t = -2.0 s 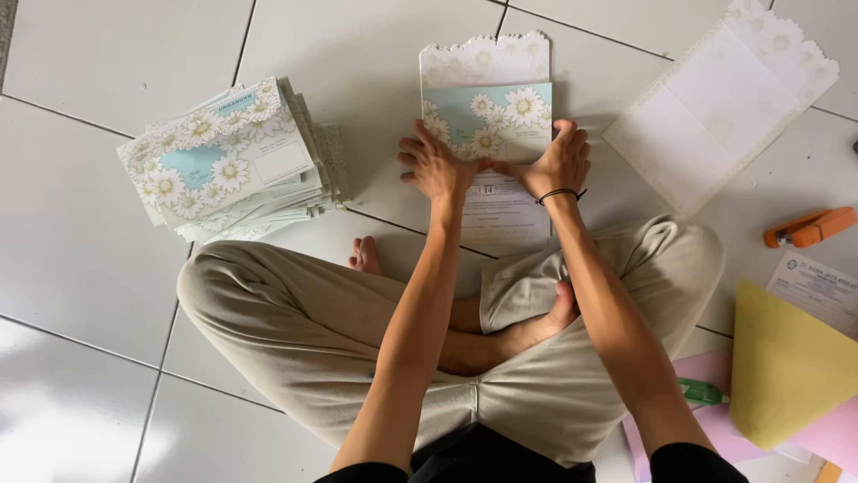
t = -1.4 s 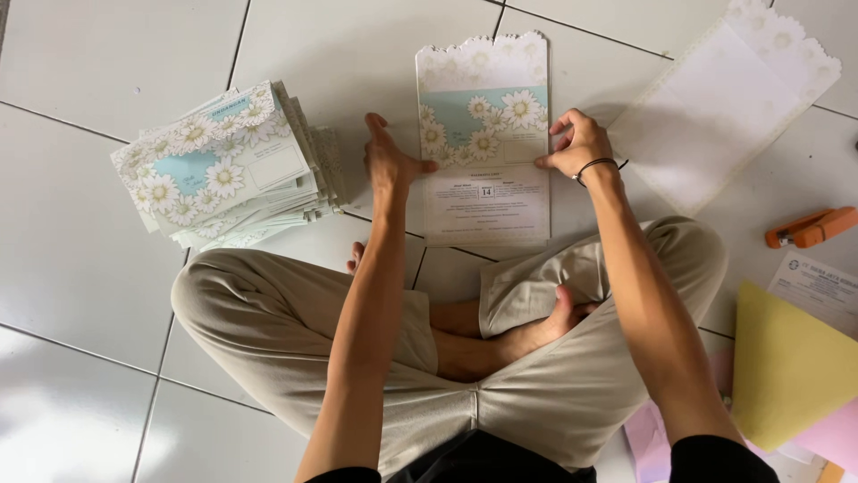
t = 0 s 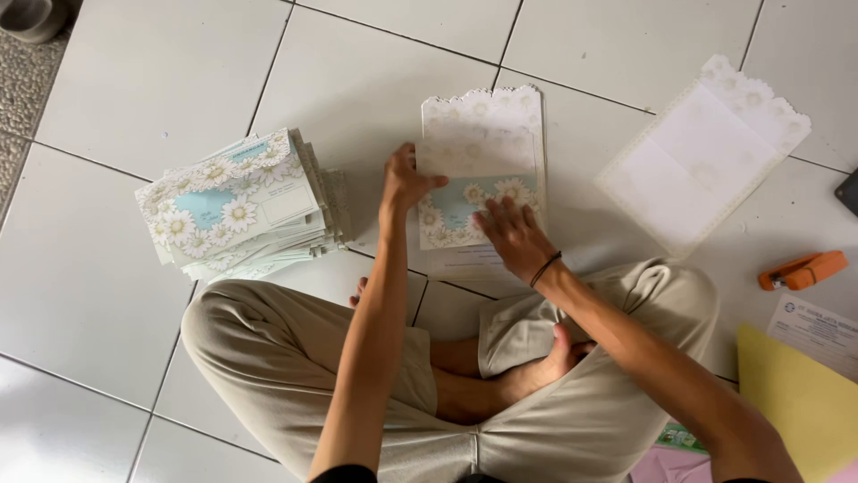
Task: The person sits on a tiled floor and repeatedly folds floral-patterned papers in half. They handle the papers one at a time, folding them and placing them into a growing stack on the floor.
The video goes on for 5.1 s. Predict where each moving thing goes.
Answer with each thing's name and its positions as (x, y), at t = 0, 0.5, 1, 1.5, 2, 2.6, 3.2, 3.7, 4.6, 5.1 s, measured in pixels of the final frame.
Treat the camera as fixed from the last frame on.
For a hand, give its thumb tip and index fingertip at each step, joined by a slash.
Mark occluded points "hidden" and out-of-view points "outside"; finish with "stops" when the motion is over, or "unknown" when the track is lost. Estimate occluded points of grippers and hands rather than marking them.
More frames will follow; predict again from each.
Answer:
daisy-patterned invitation card: (477, 195) (480, 207) (480, 207) (480, 211) (470, 209) (478, 209) (479, 215) (453, 137) (238, 200) (238, 200)
daisy-patterned invitation card: (480, 260) (480, 260) (480, 260) (480, 260) (480, 260) (480, 260) (480, 260) (480, 260) (480, 260) (488, 207)
left hand: (454, 189)/(431, 158) (457, 173)/(473, 173) (475, 234)/(487, 180) (483, 239)/(481, 182) (449, 242)/(431, 183) (450, 240)/(427, 181) (451, 246)/(421, 185) (431, 233)/(403, 200) (450, 225)/(428, 195) (470, 236)/(454, 208)
right hand: (506, 246)/(476, 221) (504, 259)/(473, 221) (498, 270)/(475, 232) (487, 227)/(483, 180) (484, 228)/(484, 181) (496, 232)/(525, 179) (495, 212)/(514, 166) (496, 114)/(493, 98) (374, 151)/(375, 128) (503, 294)/(504, 267)

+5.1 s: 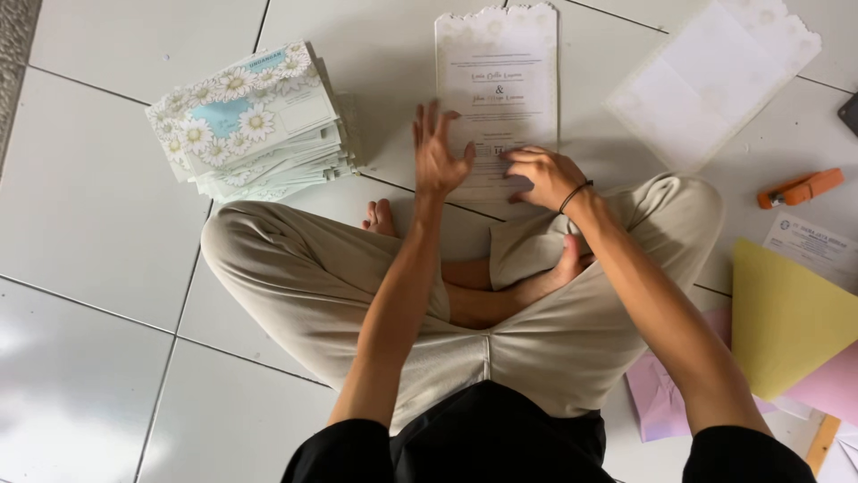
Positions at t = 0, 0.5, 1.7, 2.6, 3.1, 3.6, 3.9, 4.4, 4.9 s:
daisy-patterned invitation card: (497, 107) (492, 98) (497, 81) (496, 80) (496, 80) (500, 75) (499, 74) (500, 103) (496, 111)
left hand: (476, 149)/(461, 118) (465, 174)/(466, 169) (486, 117)/(446, 82) (498, 121)/(438, 67) (453, 110)/(425, 60) (457, 112)/(428, 80) (458, 122)/(440, 103) (481, 94)/(437, 65) (486, 91)/(497, 37)
right hand: (508, 210)/(509, 183) (516, 175)/(519, 169) (534, 114)/(558, 100) (502, 121)/(566, 91) (538, 131)/(566, 93) (547, 126)/(564, 89) (528, 126)/(526, 104) (527, 157)/(509, 138) (529, 157)/(505, 145)

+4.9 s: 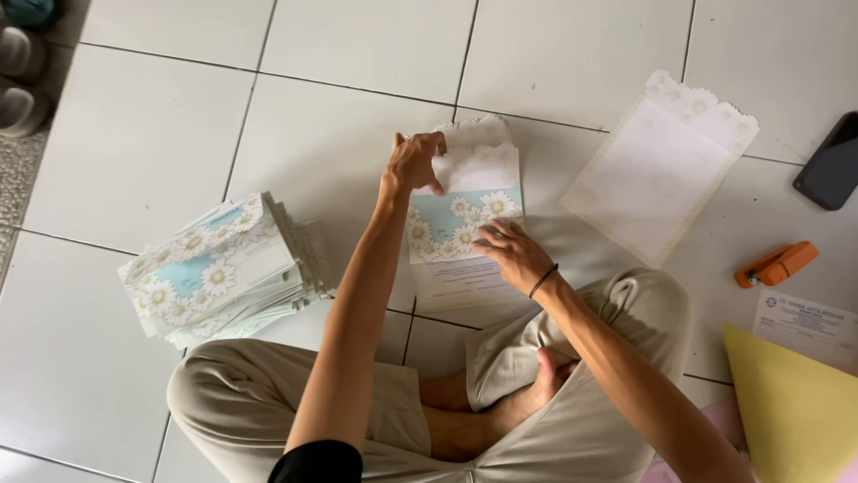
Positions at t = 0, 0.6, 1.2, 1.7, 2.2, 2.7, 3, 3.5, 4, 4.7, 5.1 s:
daisy-patterned invitation card: (464, 212) (464, 215) (465, 219) (455, 220) (462, 223) (461, 223) (476, 224) (479, 220) (454, 231) (392, 96) (217, 254)
left hand: (444, 207)/(448, 159) (439, 224)/(465, 189) (460, 249)/(465, 194) (430, 255)/(424, 200) (434, 260)/(414, 203) (446, 261)/(412, 202) (460, 241)/(472, 192) (482, 240)/(482, 187) (440, 262)/(415, 220) (428, 251)/(408, 227) (406, 244)/(393, 229)
right hand: (498, 260)/(472, 252) (503, 260)/(475, 248) (484, 235)/(468, 204) (480, 237)/(469, 194) (492, 244)/(502, 192) (479, 244)/(509, 188) (470, 246)/(505, 189) (482, 246)/(506, 188) (468, 224)/(475, 181) (445, 87)/(421, 60) (199, 235)/(200, 208)

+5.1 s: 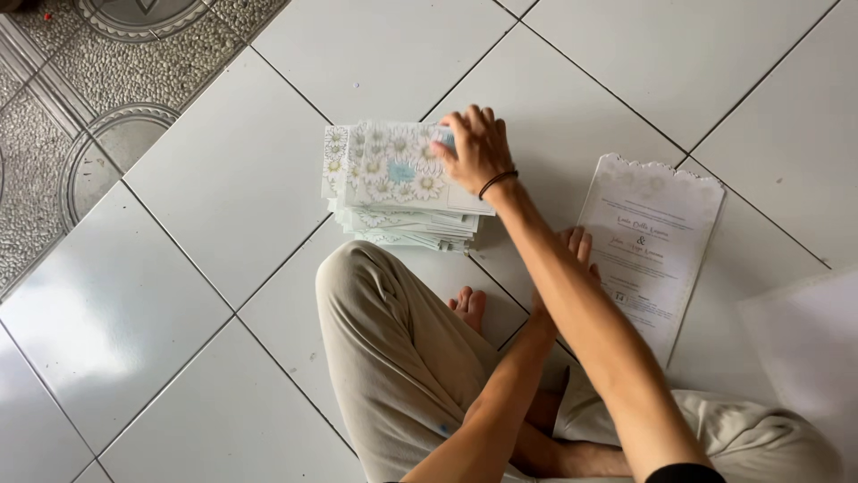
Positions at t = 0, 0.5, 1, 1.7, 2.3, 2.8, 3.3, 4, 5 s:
daisy-patterned invitation card: (643, 255) (643, 255) (640, 260) (650, 257) (649, 261) (655, 237) (653, 232) (648, 229) (639, 244)
left hand: (585, 259)/(577, 237) (610, 282)/(610, 247) (619, 333)/(612, 297) (569, 298)/(584, 299) (603, 261)/(584, 261) (622, 265)/(589, 217) (632, 281)/(585, 219) (583, 258)/(553, 209) (605, 247)/(575, 231)
right hand: (425, 145)/(438, 122) (572, 232)/(578, 215) (609, 361)/(621, 325) (649, 356)/(651, 329) (658, 312)/(694, 313) (661, 283)/(704, 275) (640, 285)/(711, 277) (673, 298)/(704, 278) (636, 301)/(630, 294)

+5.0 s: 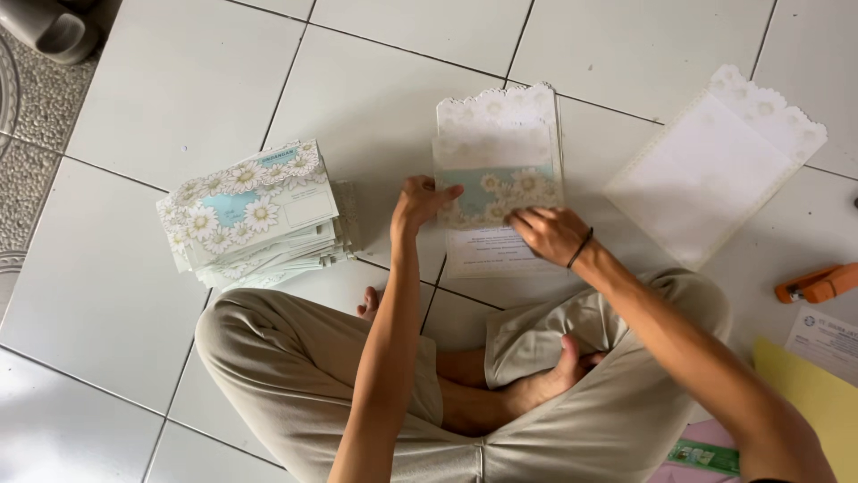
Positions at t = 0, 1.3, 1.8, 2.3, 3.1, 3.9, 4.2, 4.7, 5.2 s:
daisy-patterned invitation card: (497, 181) (497, 215) (499, 218) (501, 217) (499, 219) (278, 180) (259, 205) (252, 201) (252, 201)
daisy-patterned invitation card: (499, 251) (499, 251) (499, 251) (499, 251) (499, 251) (499, 251) (499, 251) (503, 178) (502, 182)
left hand: (466, 198)/(442, 194) (492, 243)/(500, 187) (466, 252)/(445, 198) (465, 251)/(443, 198) (462, 207)/(451, 204) (441, 202)/(434, 216) (444, 194)/(423, 178) (514, 249)/(515, 233) (523, 291)/(519, 255)
right hand: (518, 233)/(512, 228) (504, 187)/(538, 174) (509, 189)/(532, 177) (545, 182)/(545, 171) (535, 201)/(538, 178) (308, 139)/(314, 123) (279, 163)/(299, 137) (535, 272)/(532, 248) (530, 285)/(527, 244)

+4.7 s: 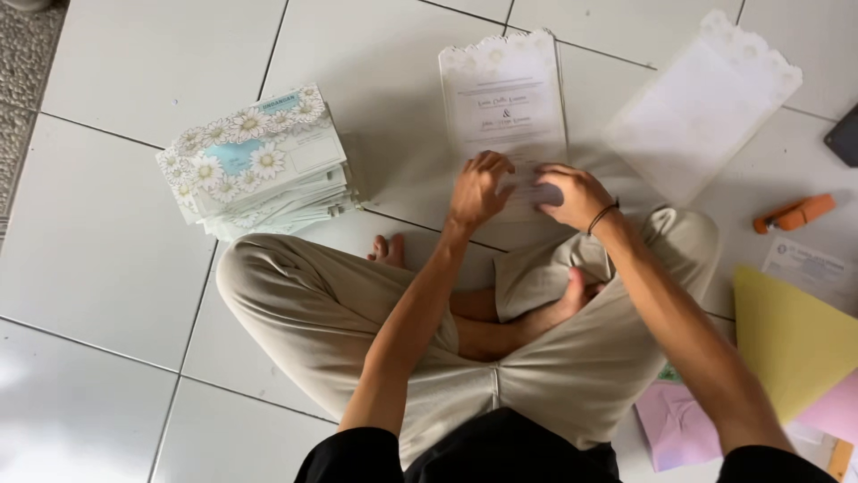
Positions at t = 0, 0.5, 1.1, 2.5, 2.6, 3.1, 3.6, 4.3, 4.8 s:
daisy-patterned invitation card: (505, 123) (515, 131) (517, 128) (519, 125) (520, 123) (512, 100) (513, 97) (511, 102) (514, 90)
left hand: (520, 192)/(521, 175) (528, 233)/(524, 199) (526, 230)/(526, 193) (483, 150)/(467, 161) (484, 148)/(461, 158) (491, 148)/(446, 126) (522, 152)/(447, 118) (469, 155)/(420, 130) (471, 153)/(426, 129)
right hand: (540, 214)/(537, 190) (535, 227)/(532, 187) (544, 226)/(530, 189) (556, 175)/(568, 150) (546, 163)/(566, 150) (538, 146)/(566, 124) (518, 156)/(571, 122) (551, 153)/(567, 122) (531, 162)/(527, 124)

